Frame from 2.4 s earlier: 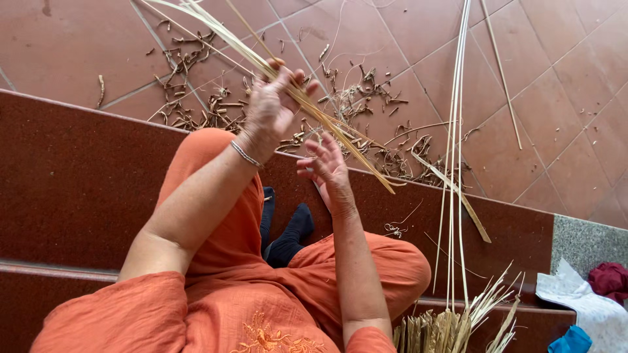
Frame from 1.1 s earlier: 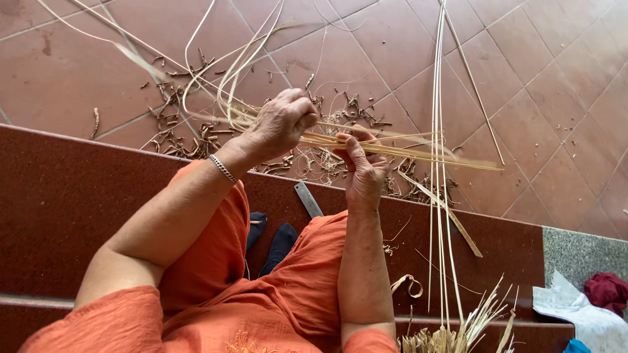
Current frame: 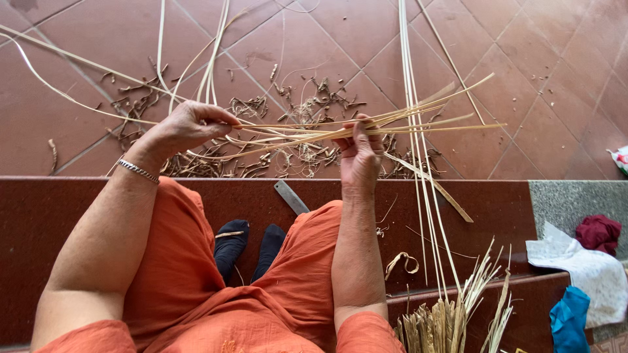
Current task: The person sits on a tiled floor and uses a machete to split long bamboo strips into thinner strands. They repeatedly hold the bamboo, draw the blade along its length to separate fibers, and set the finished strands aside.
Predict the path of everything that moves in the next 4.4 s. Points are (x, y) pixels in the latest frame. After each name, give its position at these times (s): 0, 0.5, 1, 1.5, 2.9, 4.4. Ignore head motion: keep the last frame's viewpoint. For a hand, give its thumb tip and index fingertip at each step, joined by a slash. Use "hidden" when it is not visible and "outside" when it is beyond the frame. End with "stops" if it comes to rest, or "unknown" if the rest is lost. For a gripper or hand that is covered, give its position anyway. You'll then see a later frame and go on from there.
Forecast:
bundle of thin bamboo strands: (270, 135) (257, 138) (249, 137) (259, 136) (282, 152) (252, 145)
left hand: (228, 132)/(236, 126) (211, 116)/(210, 113) (218, 106)/(212, 107) (173, 122)/(174, 122) (111, 125)/(104, 124) (32, 135)/(33, 127)
right hand: (360, 126)/(360, 117) (362, 123)/(364, 112) (357, 117)/(360, 107) (412, 143)/(411, 136) (451, 181)/(450, 182) unknown

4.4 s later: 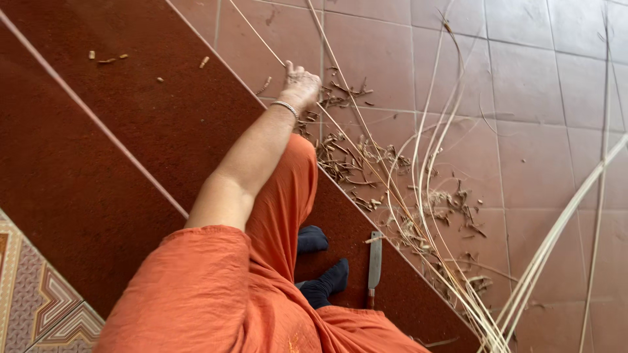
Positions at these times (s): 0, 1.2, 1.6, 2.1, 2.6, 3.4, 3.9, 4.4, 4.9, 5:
bundle of thin bamboo strands: (422, 216) (429, 224) (469, 278) (461, 278) (432, 256) (416, 249) (432, 248) (416, 238) (414, 208) (412, 219)
left hand: (311, 94)/(314, 89) (487, 287)/(497, 274) (483, 278)/(490, 281) (490, 279)/(500, 275) (515, 234)/(517, 235) (502, 220)/(501, 228) (494, 256)/(493, 256) (510, 230)/(513, 233) (485, 251)/(478, 252) (470, 261)/(462, 261)

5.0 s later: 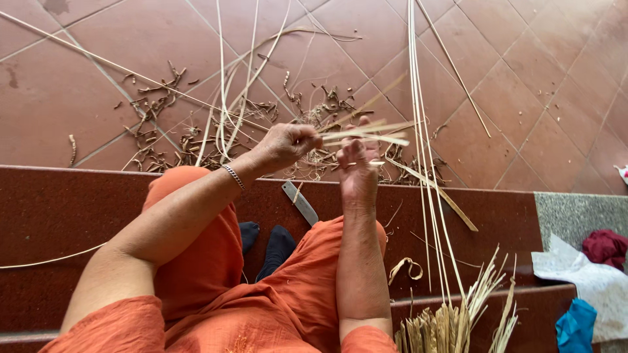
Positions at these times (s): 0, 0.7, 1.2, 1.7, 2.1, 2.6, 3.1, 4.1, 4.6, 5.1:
bundle of thin bamboo strands: (255, 147) (256, 155) (259, 153) (255, 166) (220, 155) (221, 157) (233, 157) (219, 129) (373, 66) (222, 68)
left hand: (318, 140)/(317, 145) (322, 154)/(324, 160) (318, 169)/(322, 164) (323, 178)/(321, 179) (300, 181)/(303, 180) (299, 186)/(306, 182) (314, 175)/(318, 176) (173, 107)/(172, 109) unknown
right hand: (353, 142)/(360, 123) (375, 146)/(360, 135) (388, 148)/(380, 135) (393, 149)/(384, 139) (441, 170)/(417, 144) (398, 169)/(375, 148) (345, 171)/(338, 157) (453, 221)/(447, 218) (473, 203)/(467, 201) (328, 107)/(320, 102)

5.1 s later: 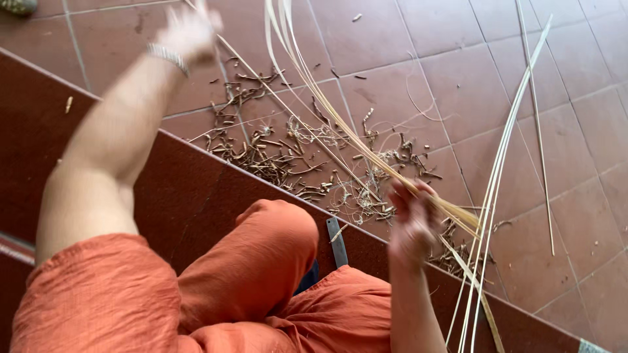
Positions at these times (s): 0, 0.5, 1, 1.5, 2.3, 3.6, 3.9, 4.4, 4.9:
bundle of thin bamboo strands: (329, 108) (246, 87) (71, 67) (100, 153) (134, 177) (64, 137) stops
long bamboo strip: (285, 106) (285, 106) (285, 106) (285, 106) (285, 106) (279, 100) (324, 76) (395, 88) (494, 159)
left hand: (235, 46)/(221, 35) (243, 105)/(262, 117) (27, 56)/(31, 44) (142, 166)/(141, 168) (197, 195)/(203, 200) (253, 146)/(259, 149) (271, 141)/(276, 146) (299, 155)/(304, 151) (418, 175)/(508, 128)
right hand: (424, 198)/(417, 189) (276, 148)/(270, 141) (267, 178)/(266, 165) (280, 176)/(280, 168) (329, 208)/(330, 198) (332, 152)/(337, 148) (375, 117)/(379, 113) (523, 220)/(525, 222) (551, 330)/(551, 330)

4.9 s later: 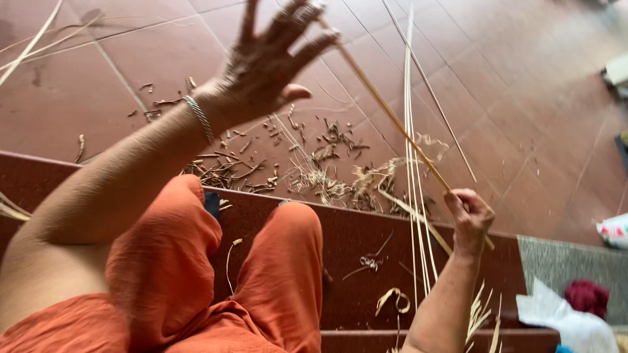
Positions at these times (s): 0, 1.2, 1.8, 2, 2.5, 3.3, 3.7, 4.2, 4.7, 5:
long bamboo strip: (371, 88) (196, 133) (197, 130) (185, 134) (208, 122) (227, 123) (257, 123) (245, 127) (261, 126) (240, 130)
wooden-handled machete: hidden (298, 238) (321, 235) (341, 208) (235, 155) (279, 139) (246, 152) (276, 141) (251, 152) (274, 144)
left hand: (312, 95)/(337, 32) (207, 129)/(198, 130) (176, 126)/(169, 132) (168, 124)/(161, 128) (194, 124)/(197, 120) (209, 120)/(212, 124) (222, 124)/(227, 126) (213, 127)/(215, 131) (220, 128)/(223, 133) (207, 128)/(210, 134)
right hand: (449, 195)/(450, 196) (298, 248)/(311, 234) (323, 223)/(323, 226) (348, 192)/(345, 194) (237, 135)/(228, 116) (273, 121)/(271, 104) (240, 134)/(235, 113) (271, 119)/(270, 111) (245, 134)/(242, 121) (269, 123)/(270, 114)

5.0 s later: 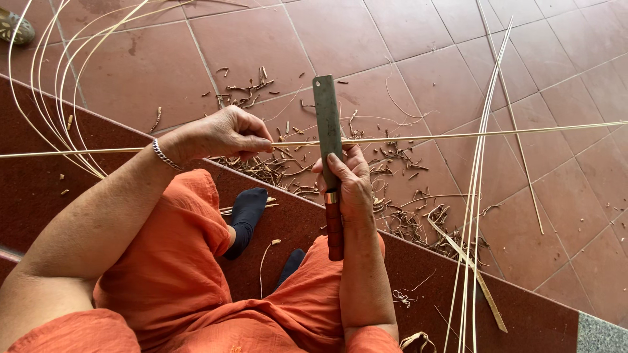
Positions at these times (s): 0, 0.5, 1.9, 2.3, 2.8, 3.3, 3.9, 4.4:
long bamboo strip: (299, 143) (287, 143) (294, 141) (290, 139) (284, 148) (273, 142) (330, 154) hidden
wooden-handled machete: (331, 169) (314, 170) (339, 169) (364, 171) (305, 175) (349, 173) (289, 179) (385, 271)
left hand: (270, 146)/(271, 151) (274, 145)/(275, 151) (266, 143)/(267, 145) (231, 136)/(236, 139) (285, 149)/(290, 147) (256, 143)/(260, 143) (292, 192)/(299, 186) (325, 239)/(329, 233)
right hand: (332, 153)/(335, 142) (315, 157)/(317, 143) (344, 153)/(345, 143) (369, 155)/(372, 149) (307, 161)/(307, 151) (355, 160)/(356, 153) (302, 171)/(307, 153) (417, 264)/(416, 247)

